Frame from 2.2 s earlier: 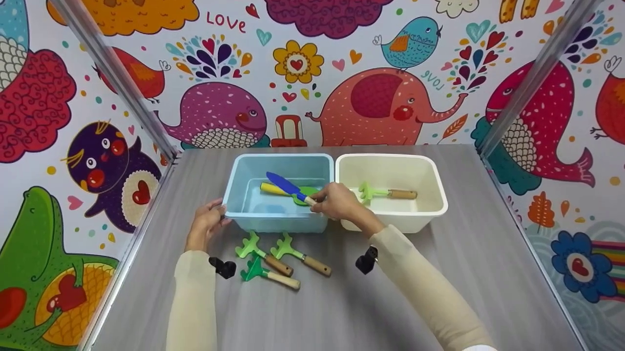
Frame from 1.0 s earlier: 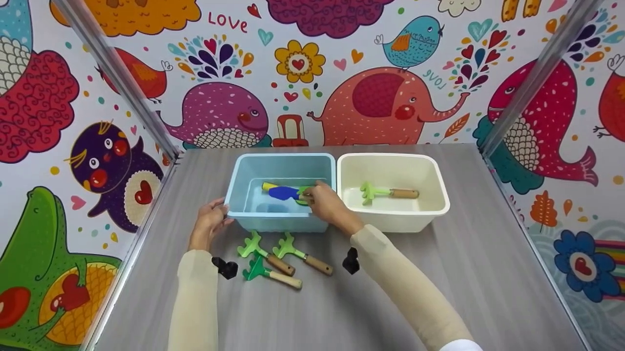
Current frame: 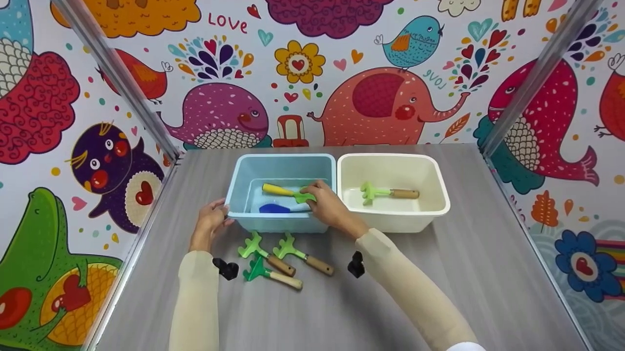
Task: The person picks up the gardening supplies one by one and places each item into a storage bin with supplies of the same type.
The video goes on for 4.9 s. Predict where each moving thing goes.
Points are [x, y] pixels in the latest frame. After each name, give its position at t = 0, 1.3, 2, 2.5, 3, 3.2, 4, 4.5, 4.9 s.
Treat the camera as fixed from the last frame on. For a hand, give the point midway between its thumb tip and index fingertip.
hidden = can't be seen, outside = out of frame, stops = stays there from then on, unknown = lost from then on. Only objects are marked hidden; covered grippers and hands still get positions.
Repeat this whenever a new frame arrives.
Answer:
left hand: [226, 208] [226, 208] [225, 210] [222, 214] [232, 228] [243, 234] [277, 257] [284, 277] [283, 278]
right hand: [303, 201] [324, 202] [354, 197] [381, 199] [413, 202] [428, 202] [444, 198] stops

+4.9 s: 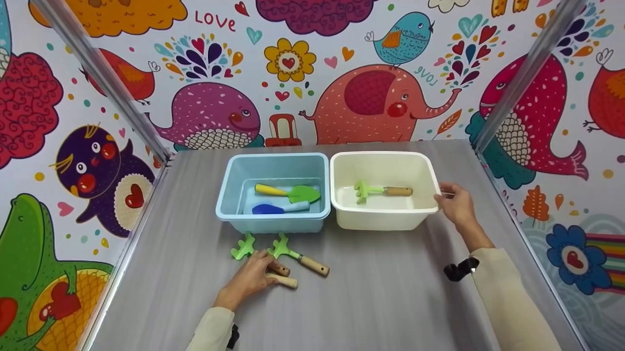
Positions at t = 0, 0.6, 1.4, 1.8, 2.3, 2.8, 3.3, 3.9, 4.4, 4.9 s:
dark green rake with pale wooden handle: [269, 276] [269, 276] [272, 276] [276, 275] [285, 268] [292, 258] [297, 250] [303, 239] [310, 225] [318, 213]
left hand: [278, 279] [277, 280] [279, 280] [284, 278] [292, 271] [300, 259] [305, 249] [313, 236] [315, 223] [324, 209]

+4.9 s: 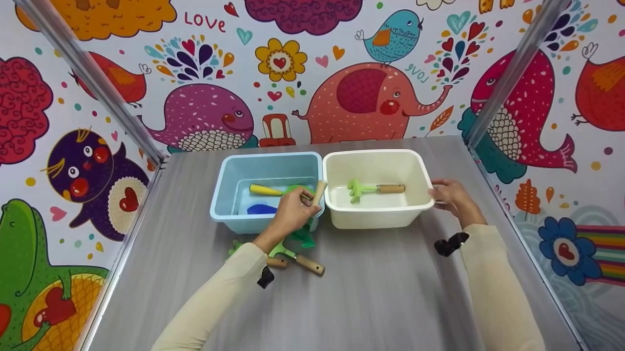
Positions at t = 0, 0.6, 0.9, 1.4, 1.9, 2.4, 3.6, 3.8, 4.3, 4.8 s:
dark green rake with pale wooden handle: [311, 212] [325, 205] [332, 199] [332, 189] [333, 181] [336, 179] [346, 189] [347, 190] [377, 204] [377, 204]
left hand: [317, 207] [329, 201] [335, 196] [331, 185] [330, 177] [329, 174] [346, 186] [349, 186] [351, 187] [343, 197]

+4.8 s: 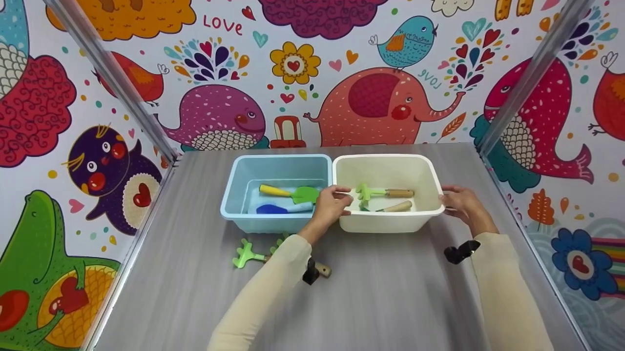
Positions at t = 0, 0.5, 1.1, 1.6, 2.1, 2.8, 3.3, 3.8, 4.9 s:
left hand: [352, 199] [338, 209] [324, 229] [321, 244] [303, 256] [292, 265] [286, 267] [285, 267] [292, 263]

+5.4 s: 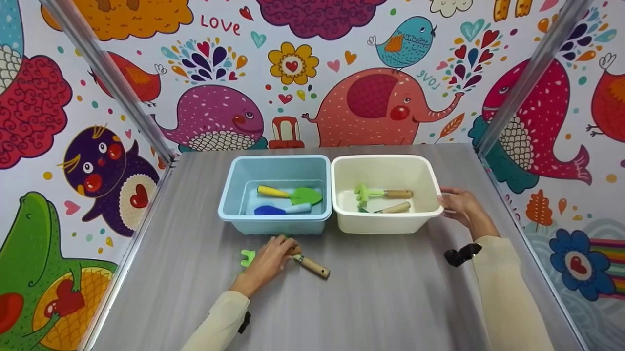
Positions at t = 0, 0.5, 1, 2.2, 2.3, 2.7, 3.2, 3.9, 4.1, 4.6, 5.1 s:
light green rake with brown wooden handle: [271, 256] [281, 256] [291, 259] [327, 246] [331, 246] [341, 234] [350, 225] [354, 209] [356, 202] [357, 192] [355, 186]
left hand: [295, 256] [302, 248] [306, 240] [328, 218] [330, 218] [339, 206] [345, 199] [340, 188] [339, 182] [336, 179] [330, 175]

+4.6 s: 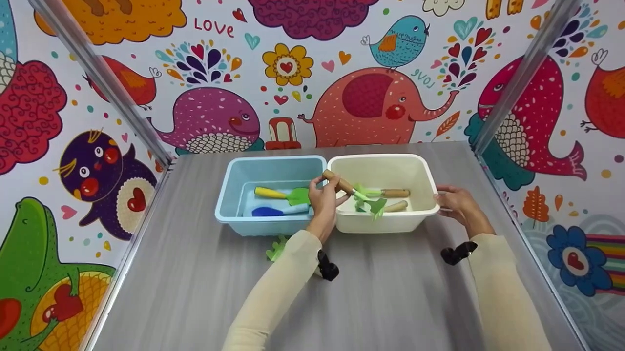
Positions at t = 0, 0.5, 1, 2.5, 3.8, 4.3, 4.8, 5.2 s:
light green rake with brown wooden handle: [353, 192] [352, 186] [357, 187] [375, 209] stops
left hand: [332, 179] [326, 175] [337, 174] [359, 196] [338, 246] [326, 259] [314, 265] [306, 269]

